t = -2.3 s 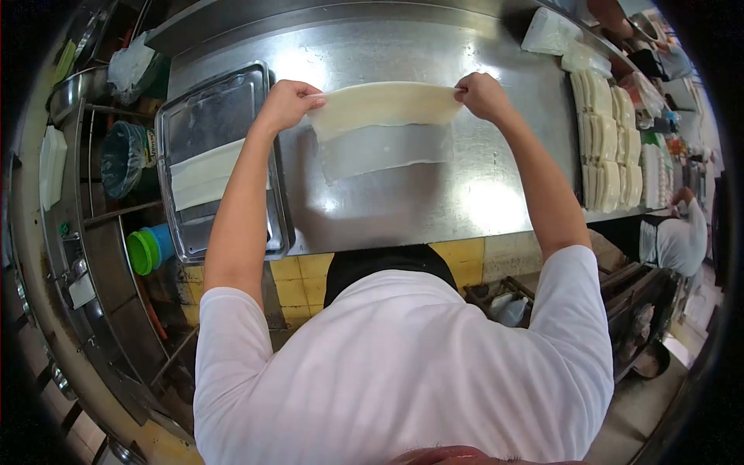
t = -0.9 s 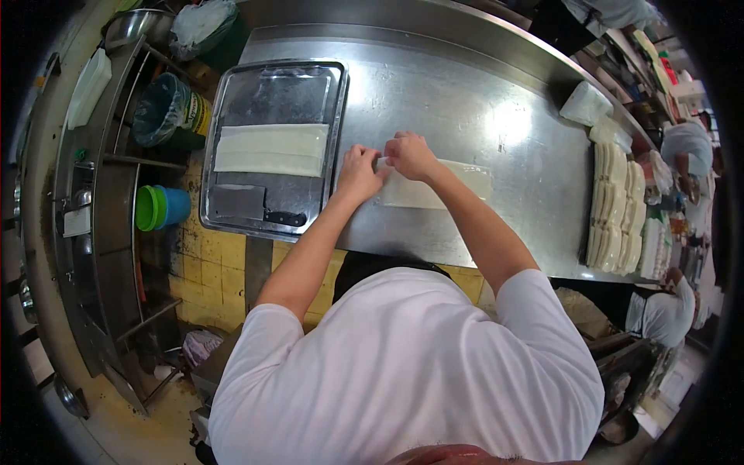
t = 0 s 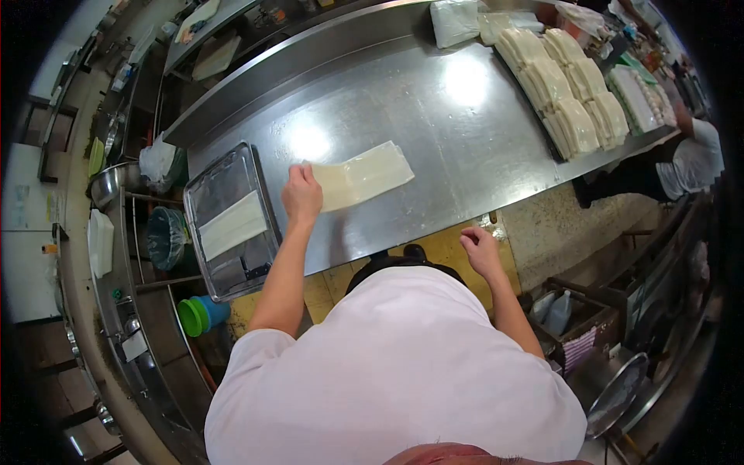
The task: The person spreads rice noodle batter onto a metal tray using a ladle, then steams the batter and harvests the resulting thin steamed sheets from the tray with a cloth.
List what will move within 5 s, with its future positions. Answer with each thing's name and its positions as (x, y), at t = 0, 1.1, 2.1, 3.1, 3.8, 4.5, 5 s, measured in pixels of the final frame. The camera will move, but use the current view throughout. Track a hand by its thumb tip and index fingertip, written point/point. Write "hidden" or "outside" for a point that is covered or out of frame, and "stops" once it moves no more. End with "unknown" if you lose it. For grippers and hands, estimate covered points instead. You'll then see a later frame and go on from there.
folded rice noodle sheet: (358, 178) (283, 231) (229, 228) (231, 228) (231, 228) hidden hidden
left hand: (308, 165)/(304, 173) (219, 221)/(222, 226) (192, 230)/(196, 232) (233, 240)/(230, 231) (422, 338)/(426, 324) (530, 343)/(534, 334) (571, 300)/(572, 292)
right hand: (464, 237)/(465, 232) (337, 219)/(330, 216) (245, 210)/(246, 203) (319, 254)/(325, 241) (471, 370)/(479, 362) (621, 409)/(626, 405) (663, 352)/(672, 351)

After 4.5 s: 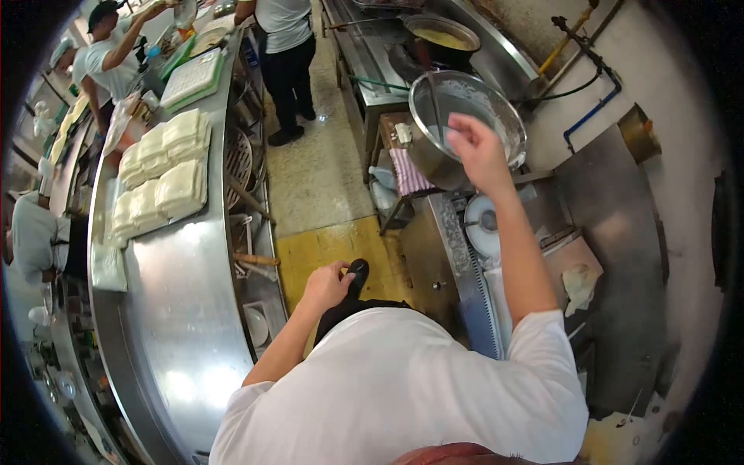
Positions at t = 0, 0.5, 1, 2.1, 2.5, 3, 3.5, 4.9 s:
long metal ladle with wooden handle: (435, 107) (431, 99) (485, 120) (484, 149) (473, 160) (491, 161) (490, 151) (482, 153)
left hand: (353, 277)/(347, 269) (318, 217)/(315, 213) (347, 194)/(345, 189) (452, 154)/(447, 146) stops
right hand: (451, 134)/(452, 120) (414, 53)/(416, 35) (510, 84)/(514, 73) (518, 177)/(517, 177) (514, 173)/(515, 171) (534, 169)/(535, 168) (521, 176)/(521, 175) (516, 176)/(516, 175)

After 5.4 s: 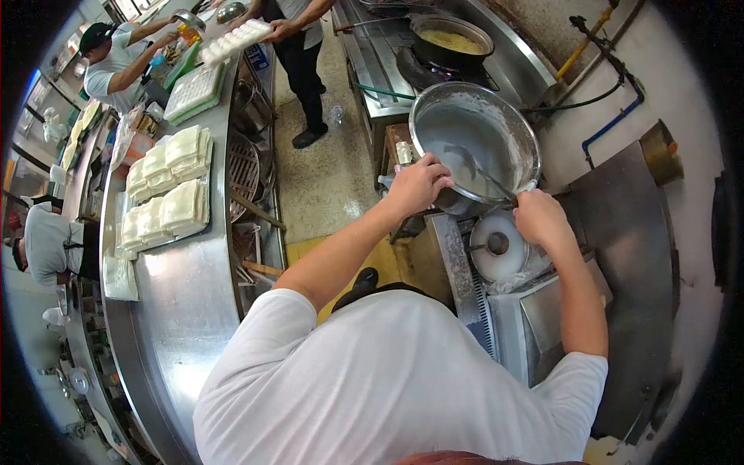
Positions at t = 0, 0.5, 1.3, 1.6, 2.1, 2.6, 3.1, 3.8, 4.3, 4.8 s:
long metal ladle with wooden handle: (491, 179) (480, 186) (480, 187) (478, 179) (470, 179) (472, 185) (485, 189) (487, 187) (490, 183) (482, 172)
right hand: (521, 212)/(527, 212) (513, 211)/(520, 212) (517, 212)/(523, 207) (510, 211)/(514, 210) (508, 211)/(509, 207) (514, 211)/(519, 209) (520, 210)/(526, 206) (520, 210)/(525, 207) (528, 208)/(528, 202) (514, 207)/(519, 204)

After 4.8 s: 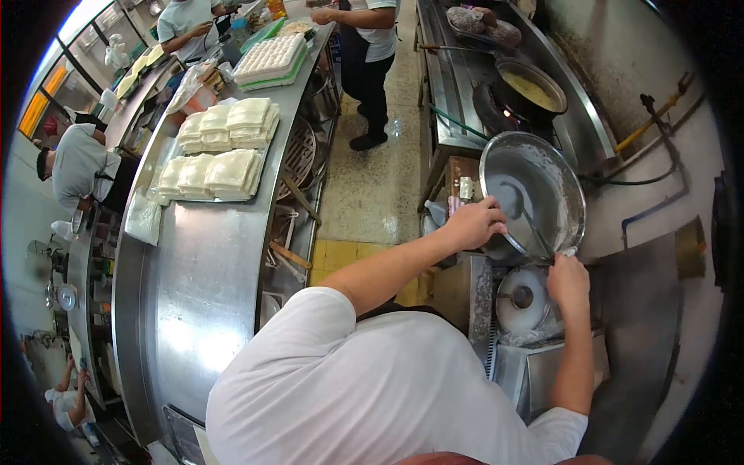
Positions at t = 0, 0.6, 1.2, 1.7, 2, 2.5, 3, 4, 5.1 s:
long metal ladle with wooden handle: (534, 228) (528, 224) (523, 228) (537, 246) (537, 227) (528, 233) (550, 251) stops
left hand: (504, 229)/(501, 222) (504, 229)/(501, 224) (504, 231)/(503, 223) (506, 230)/(503, 223) (504, 229)/(502, 223) (503, 230)/(500, 223) (499, 226)/(502, 219) (468, 312)/(470, 294) (331, 374)/(328, 364)
right hand: (553, 269)/(559, 267) (548, 268)/(551, 267) (548, 273)/(552, 271) (570, 274)/(574, 270) (555, 268)/(560, 269) (552, 267)/(554, 265) (501, 343)/(520, 333) outside outside

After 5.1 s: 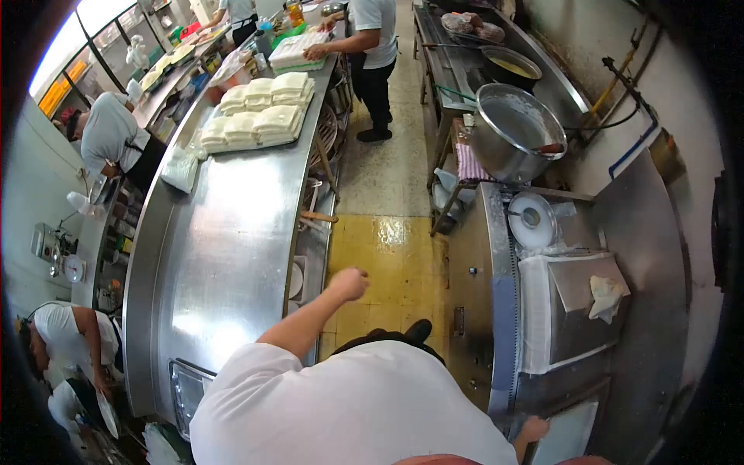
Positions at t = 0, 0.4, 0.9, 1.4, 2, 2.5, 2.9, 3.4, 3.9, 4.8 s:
left hand: (368, 284)/(364, 278) (307, 286)/(307, 280) stops
right hand: (538, 419)/(545, 422) (478, 419)/(504, 409) (491, 416)/(504, 416) (487, 413)/(499, 413) stops

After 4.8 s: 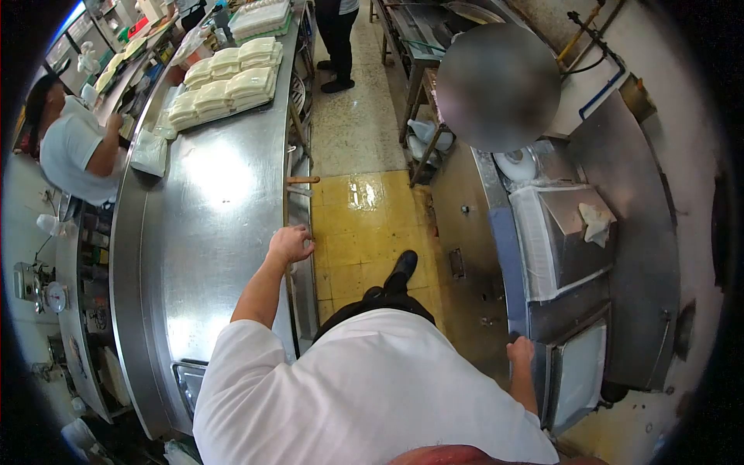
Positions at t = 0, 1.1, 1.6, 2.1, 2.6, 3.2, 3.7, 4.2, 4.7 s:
steel steamer lid: (580, 232) (580, 232) (580, 232) (580, 232) (580, 232) (578, 225) (600, 212) (535, 66) (257, 145)
cream folded cloth: (595, 223) (595, 223) (595, 223) (595, 223) (595, 223) (593, 218) (615, 211) (552, 87) (245, 141)
left hand: (312, 244)/(307, 240) (312, 244)/(309, 240) (312, 246)/(308, 240) (316, 246)/(311, 241) (345, 262)/(339, 255) (420, 219)/(416, 216) (459, 194)/(457, 192) (403, 174)/(405, 169) (245, 232)/(241, 228)
right hand: (510, 346)/(519, 344) (512, 346)/(518, 345) (511, 345)/(519, 345) (512, 345)/(517, 347) (567, 357)/(564, 361) (600, 217)/(599, 228) (616, 212)/(619, 222) (565, 93)/(576, 100) (250, 133)/(257, 119)

